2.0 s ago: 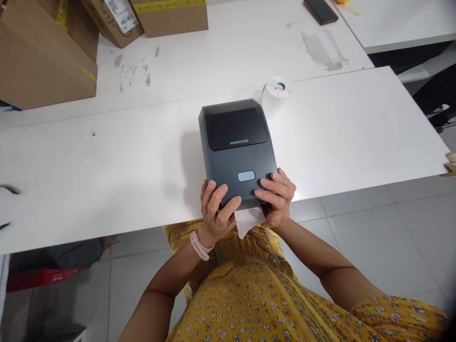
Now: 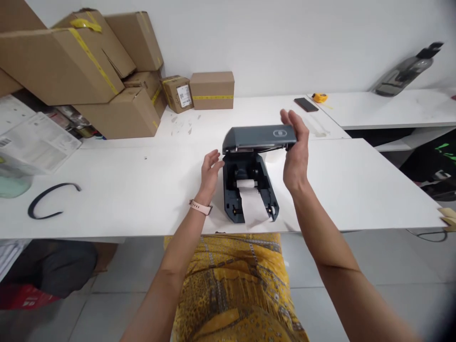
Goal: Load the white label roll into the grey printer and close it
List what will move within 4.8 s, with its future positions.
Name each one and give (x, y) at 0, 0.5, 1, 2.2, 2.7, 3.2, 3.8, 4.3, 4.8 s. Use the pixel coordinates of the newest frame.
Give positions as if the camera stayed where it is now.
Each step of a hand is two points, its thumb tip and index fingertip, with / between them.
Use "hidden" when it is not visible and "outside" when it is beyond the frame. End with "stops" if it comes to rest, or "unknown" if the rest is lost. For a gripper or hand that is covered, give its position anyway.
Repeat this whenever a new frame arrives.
grey label printer: (252, 171) (249, 160) (249, 154) (248, 161) (248, 163) (248, 163) (249, 155) (250, 153) (247, 172)
full white label roll: (274, 155) (274, 155) (274, 155) (274, 155) (285, 153) (301, 150) (243, 177) stops
nearly empty paper roll: (246, 184) (246, 184) (243, 184) (281, 176) stops
left hand: (223, 162)/(219, 153) (239, 177)/(223, 154) (236, 180)/(224, 154) (232, 181)/(223, 151) (233, 180)/(224, 151) (231, 181)/(224, 151) (229, 183)/(223, 154) (231, 182)/(225, 152) (222, 172)/(220, 155)
right hand: (301, 145)/(285, 114) (289, 78)/(277, 77) (247, 179)/(245, 185) (281, 179)/(276, 175) unknown

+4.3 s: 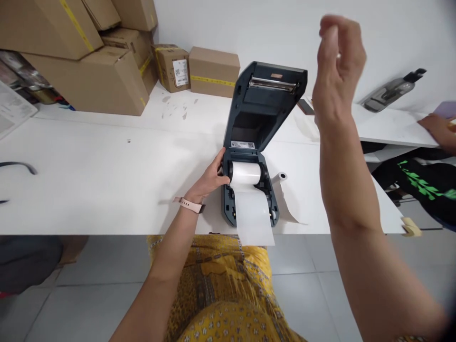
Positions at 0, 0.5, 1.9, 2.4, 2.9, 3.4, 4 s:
grey label printer: (254, 150) (258, 173) (253, 179) (255, 182) stops
left hand: (232, 180)/(226, 146) (223, 168)/(221, 149) (251, 217)/(227, 186) (257, 231)/(252, 250) (228, 236)/(237, 248) (234, 220)/(227, 194) (235, 223)/(229, 193)
right hand: (322, 36)/(305, 40) (308, 170)/(290, 148) (274, 206)/(277, 185) (280, 219)/(265, 200) (271, 207)/(255, 196) (282, 217)/(276, 191) (298, 228)/(288, 193)

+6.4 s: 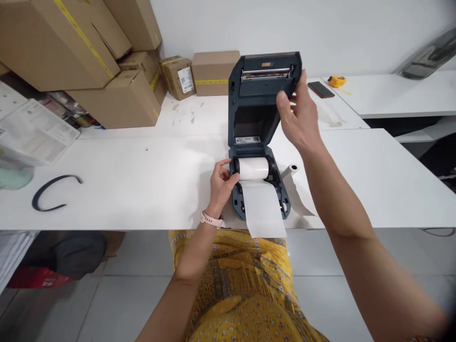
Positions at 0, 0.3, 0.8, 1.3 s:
full white label roll: (253, 168) (252, 169) (252, 172) (317, 151)
left hand: (239, 173)/(232, 162) (238, 174)/(233, 161) (236, 177)/(231, 153) (238, 176)/(229, 153)

